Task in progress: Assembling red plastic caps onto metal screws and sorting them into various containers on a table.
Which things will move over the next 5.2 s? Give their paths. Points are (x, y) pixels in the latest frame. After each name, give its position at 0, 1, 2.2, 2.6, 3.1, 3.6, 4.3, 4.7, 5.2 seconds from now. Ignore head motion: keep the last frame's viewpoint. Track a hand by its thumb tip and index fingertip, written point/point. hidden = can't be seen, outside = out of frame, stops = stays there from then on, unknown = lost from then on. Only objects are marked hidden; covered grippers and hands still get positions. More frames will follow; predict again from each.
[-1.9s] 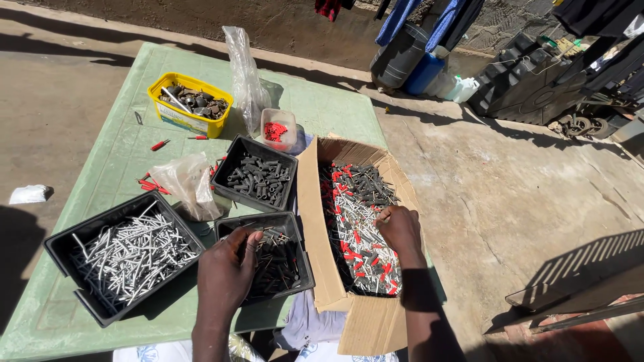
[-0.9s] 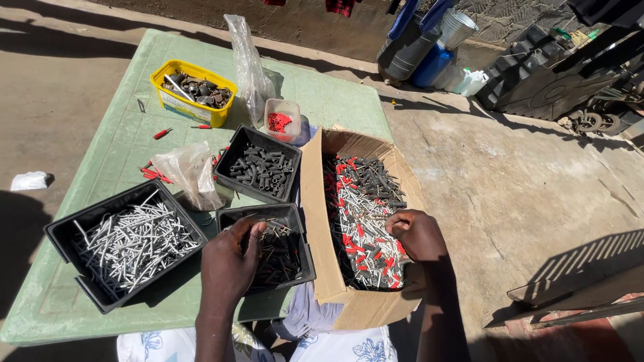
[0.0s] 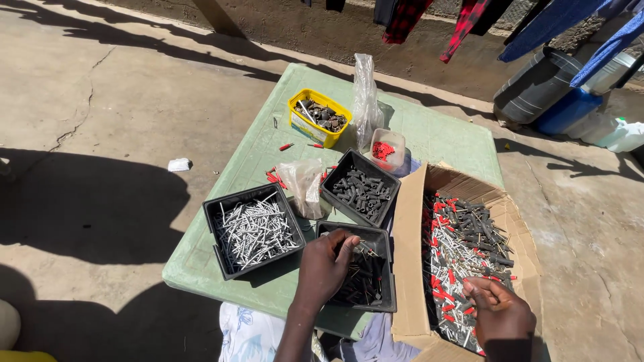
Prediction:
left hand: (358, 237)/(353, 246) (349, 186)/(354, 179) (357, 163)/(354, 150) (358, 180)/(352, 181) (358, 162)/(359, 148) (360, 178)/(355, 179) (365, 172)/(359, 177) (360, 177)/(354, 181) (370, 183)/(376, 183)
right hand: (470, 285)/(468, 283) (472, 275)/(464, 276) (471, 275)/(470, 269) (471, 277)/(468, 269) (471, 278)/(468, 270) (470, 277)/(468, 271) (471, 278)/(468, 271) (471, 280)/(466, 273) (478, 276)/(468, 266)

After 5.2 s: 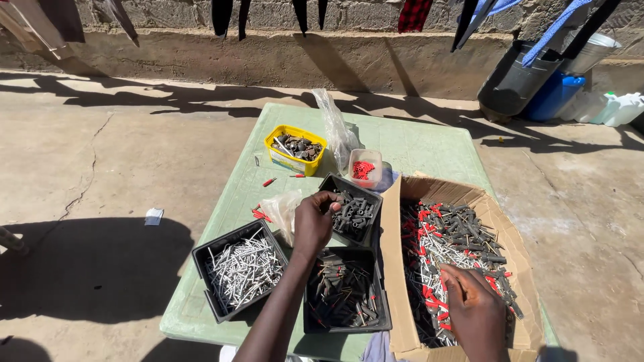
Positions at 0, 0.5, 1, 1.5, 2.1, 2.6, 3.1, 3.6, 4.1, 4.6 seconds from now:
metal pin with red cap: hidden (385, 273) (373, 278) (366, 280) (370, 286) (368, 285) (367, 284) hidden hidden hidden
small black plastic sleeve: hidden (355, 268) (367, 278) (364, 280) (362, 282) (359, 283) (359, 281) hidden hidden hidden
left hand: (338, 204)/(343, 203) (351, 272)/(357, 264) (353, 293)/(362, 277) (354, 298)/(359, 276) (346, 297)/(360, 279) (347, 292)/(361, 275) (353, 288)/(357, 275) (331, 277)/(329, 269) (348, 280)/(340, 260) (348, 277)/(341, 263)
right hand: (452, 278)/(441, 269) (397, 278)/(388, 268) (386, 282)/(374, 276) (376, 282)/(367, 278) (375, 289)/(370, 285) (374, 289)/(367, 282) (371, 288)/(365, 279) (427, 277)/(421, 266) (495, 282)/(486, 279) (483, 276)/(471, 260)

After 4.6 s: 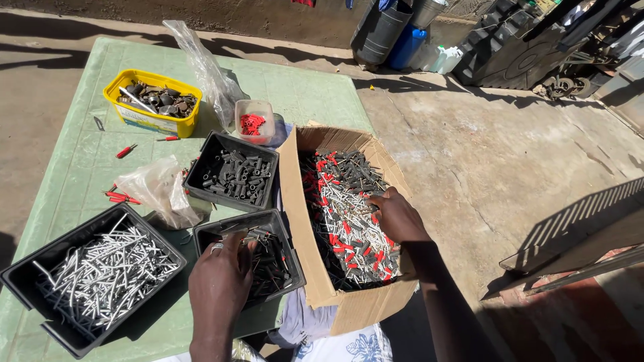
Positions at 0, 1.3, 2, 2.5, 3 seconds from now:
metal pin with red cap: hidden (370, 218) (308, 249) (307, 250) (334, 233)
left hand: (254, 251)/(244, 237) (256, 256)/(247, 241) (291, 249)/(293, 238) (303, 250)/(304, 251) (227, 237)/(230, 228)
right hand: (379, 215)/(368, 203) (376, 220)/(373, 221) (310, 255)/(304, 247) (315, 252)/(311, 247) (338, 240)/(335, 237)

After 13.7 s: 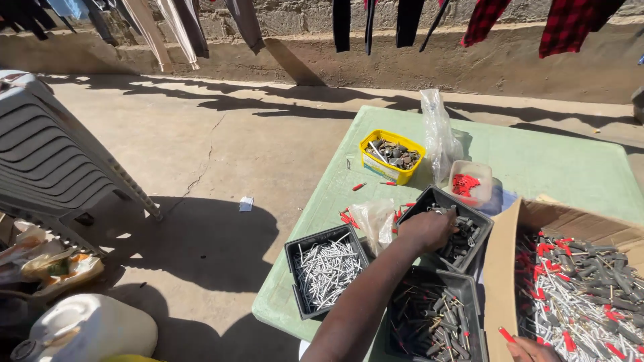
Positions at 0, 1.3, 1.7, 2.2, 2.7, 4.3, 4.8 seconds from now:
metal pin with red cap: hidden (523, 330) (521, 339) (535, 340) (525, 346) hidden (519, 351)
left hand: (456, 228)/(451, 215) (427, 233)/(430, 225) (437, 211)/(444, 211) (457, 224)/(453, 231) (453, 214)/(451, 217) (484, 337)/(500, 328) (508, 340)/(521, 332)

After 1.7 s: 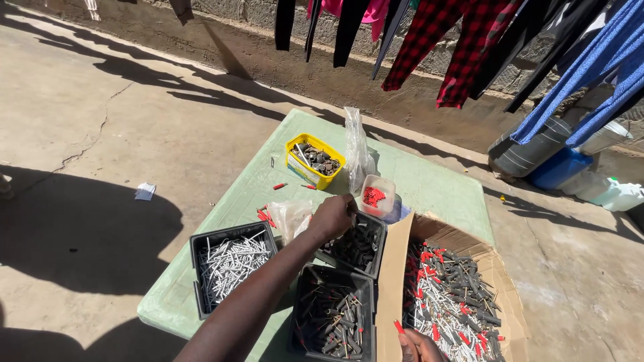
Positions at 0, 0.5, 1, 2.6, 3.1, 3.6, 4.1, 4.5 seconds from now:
left hand: (348, 214)/(353, 216) (362, 228)/(358, 234) (360, 219)/(358, 222) (373, 324)/(386, 315) (391, 323)/(401, 317) (379, 325)/(400, 320) (382, 335)/(395, 326) (390, 336)/(386, 335)
right hand: (400, 342)/(404, 329) (416, 331)/(412, 329) (409, 338)/(407, 334) unknown

